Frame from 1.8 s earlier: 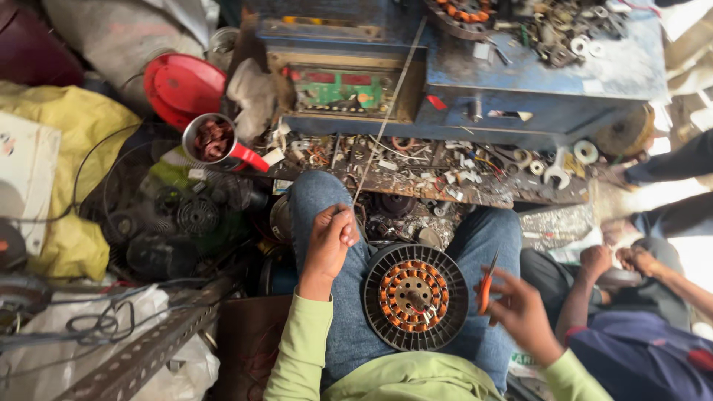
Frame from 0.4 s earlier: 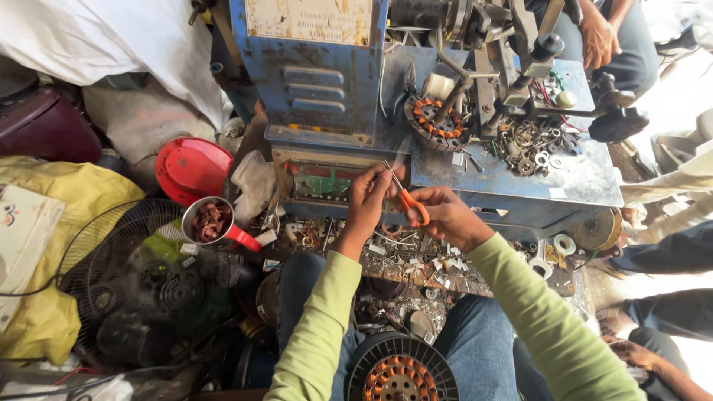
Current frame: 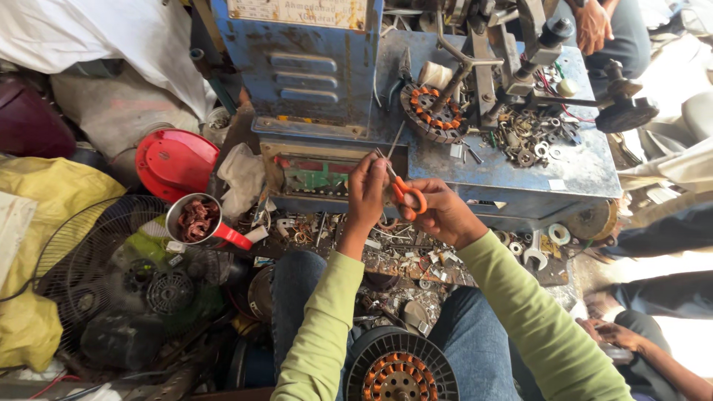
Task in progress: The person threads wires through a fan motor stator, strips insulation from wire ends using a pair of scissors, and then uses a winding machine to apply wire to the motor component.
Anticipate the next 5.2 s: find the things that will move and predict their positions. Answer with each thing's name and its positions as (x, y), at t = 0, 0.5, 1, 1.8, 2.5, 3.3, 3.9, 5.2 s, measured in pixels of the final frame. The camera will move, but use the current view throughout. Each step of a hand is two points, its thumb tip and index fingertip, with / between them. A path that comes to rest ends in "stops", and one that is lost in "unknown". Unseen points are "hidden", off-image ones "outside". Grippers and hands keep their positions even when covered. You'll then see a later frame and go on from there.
orange-handled scissors: (402, 189) (415, 181) (464, 191) hidden hidden hidden hidden hidden
copper-wound fan stator with lead wires: (399, 387) (399, 387) (399, 387) (399, 387) outside outside outside outside
thin white tying string: (388, 158) (395, 160) (356, 214) outside outside outside outside outside
left hand: (381, 161)/(391, 165) (384, 158)/(391, 169) (366, 216)/(365, 214) outside outside outside outside outside
right hand: (406, 198)/(395, 199) (424, 172)/(413, 186) (477, 205)/(480, 187) outside outside outside outside/(411, 385) outside

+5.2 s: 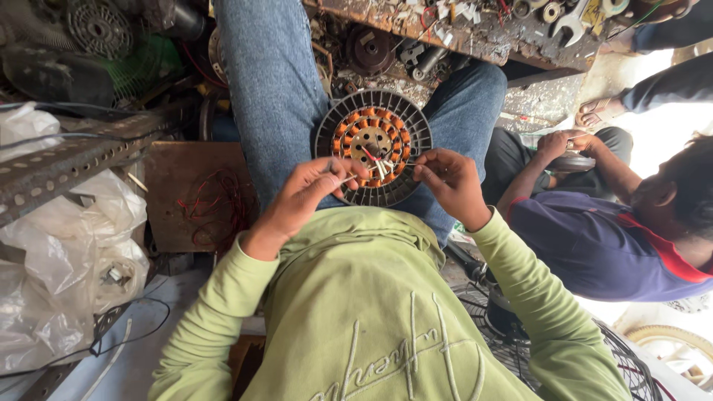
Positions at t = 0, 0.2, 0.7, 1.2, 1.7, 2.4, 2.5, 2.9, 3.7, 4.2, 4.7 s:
left hand: (337, 180)/(345, 186) (346, 179)/(353, 188) (377, 179)/(372, 176) (389, 185)/(381, 175) (389, 197)/(380, 183) (364, 191)/(366, 187) (370, 199)/(374, 196) (376, 196)/(379, 193) (360, 192)/(355, 191) (377, 182)/(372, 165) (381, 188)/(381, 167)
right hand: (417, 168)/(416, 165) (415, 166)/(411, 161) (405, 191)/(406, 184) (396, 179)/(397, 176) (400, 185)/(397, 183) (415, 153)/(433, 153) (402, 158)/(419, 160) (410, 154)/(428, 158) (415, 172)/(404, 167) (384, 210)/(393, 200) (387, 185)/(395, 173)

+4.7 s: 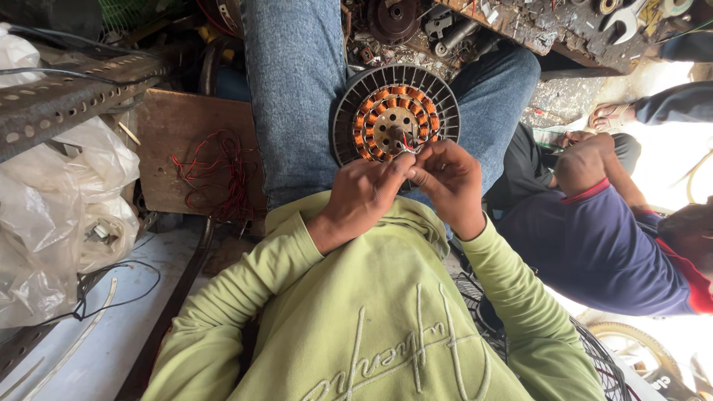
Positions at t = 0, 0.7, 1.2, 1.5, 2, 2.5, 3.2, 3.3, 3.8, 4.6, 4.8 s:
copper-wound fan stator with lead wires: (396, 126) (396, 126) (396, 126) (396, 126) (396, 126) (396, 126) (396, 126) (396, 126) (402, 128) (413, 136) (413, 142)
thin white tying string: (411, 159) (418, 161) (415, 160) (408, 148) (408, 150) (416, 153) (420, 156) (421, 158) (422, 127) hidden hidden
left hand: (404, 174)/(409, 152) (402, 180)/(426, 168) (398, 165)/(406, 176) (366, 180)/(372, 183) (345, 171)/(360, 175) (418, 189)/(409, 181) (424, 175)/(414, 177) (419, 175)/(408, 177) (425, 158)/(428, 126) (445, 158)/(439, 134) (443, 167)/(443, 140)
right hand: (409, 171)/(419, 159) (421, 165)/(416, 164) (437, 141)/(457, 142) (450, 140)/(457, 145) (452, 153)/(451, 143) (444, 162)/(445, 157) (432, 165)/(430, 166) (439, 153)/(439, 152) (427, 133)/(431, 127) (432, 151)/(432, 138) (424, 145)/(419, 142)

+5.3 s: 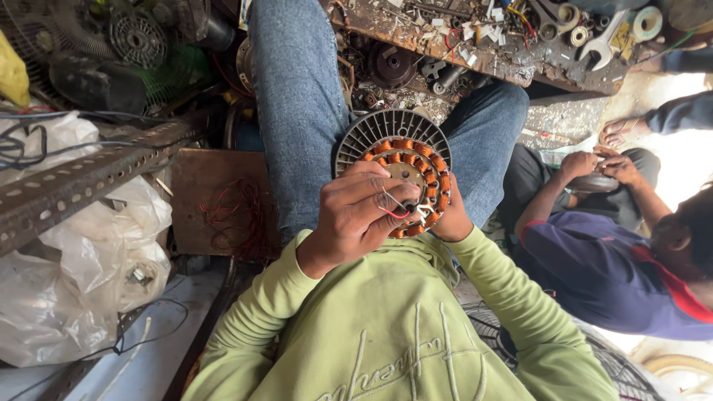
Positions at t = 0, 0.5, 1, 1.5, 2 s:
left hand: (419, 216)/(416, 189) (426, 216)/(424, 190) (418, 194)/(415, 176) stops
right hand: (411, 197)/(421, 162) (414, 193)/(416, 182) (413, 228)/(395, 214) (423, 203)/(425, 193) (418, 205)/(422, 193)

